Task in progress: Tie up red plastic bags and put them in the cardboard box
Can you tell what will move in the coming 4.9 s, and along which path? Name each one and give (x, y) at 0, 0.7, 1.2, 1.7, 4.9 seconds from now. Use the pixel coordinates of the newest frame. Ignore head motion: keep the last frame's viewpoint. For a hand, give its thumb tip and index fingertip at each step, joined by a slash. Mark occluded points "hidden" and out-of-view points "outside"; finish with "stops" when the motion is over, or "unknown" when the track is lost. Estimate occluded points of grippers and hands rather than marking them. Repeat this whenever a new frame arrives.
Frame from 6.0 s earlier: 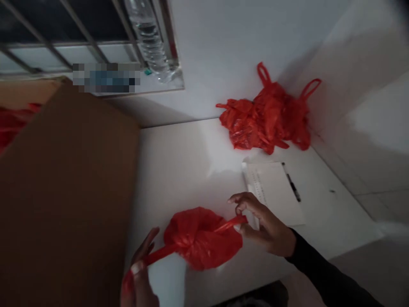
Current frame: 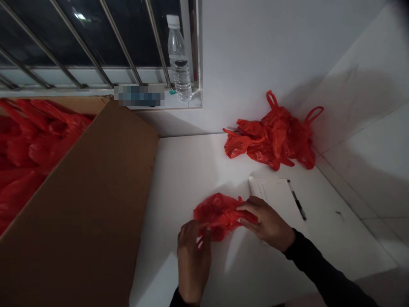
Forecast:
red plastic bag: (219, 216) (219, 221) (220, 222) (217, 225) (212, 235)
left hand: (205, 227)/(208, 224) (189, 224)/(191, 219) (190, 228)/(195, 217) (187, 229)/(182, 221) (187, 234)/(192, 227)
right hand: (241, 217)/(236, 212) (250, 218)/(248, 209) (257, 212)/(256, 207) (255, 245)/(238, 239) unknown

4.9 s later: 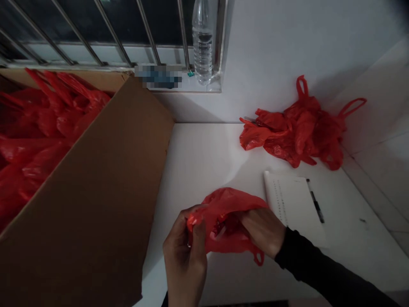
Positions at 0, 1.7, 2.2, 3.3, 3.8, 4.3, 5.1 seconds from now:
red plastic bag: (227, 220) (232, 221) (230, 219) (231, 230) (242, 241) (239, 235) (230, 236)
left hand: (201, 216)/(205, 210) (199, 216)/(203, 213) (211, 217)/(214, 214) (249, 270)/(244, 226) (219, 241)/(236, 234) unknown

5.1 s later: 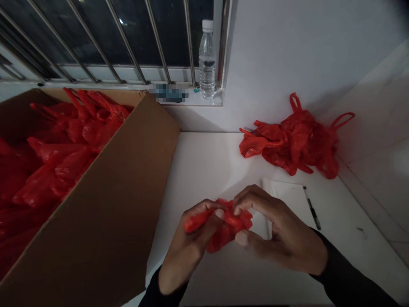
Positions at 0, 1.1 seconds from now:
left hand: (225, 212)/(229, 213) (212, 221)/(222, 209)
right hand: (239, 235)/(233, 218) (225, 214)/(219, 215)

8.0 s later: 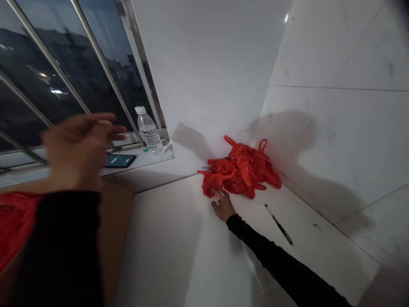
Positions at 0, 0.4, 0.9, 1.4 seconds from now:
red plastic bag: (212, 183) (213, 212) (210, 269) (204, 289)
left hand: (106, 121)/(114, 120) (190, 241)/(191, 232) (207, 297)/(215, 285) (163, 306)/(163, 296)
right hand: (211, 201)/(211, 191) (212, 246)/(206, 228) (239, 281)/(227, 268) (238, 256)/(235, 245)

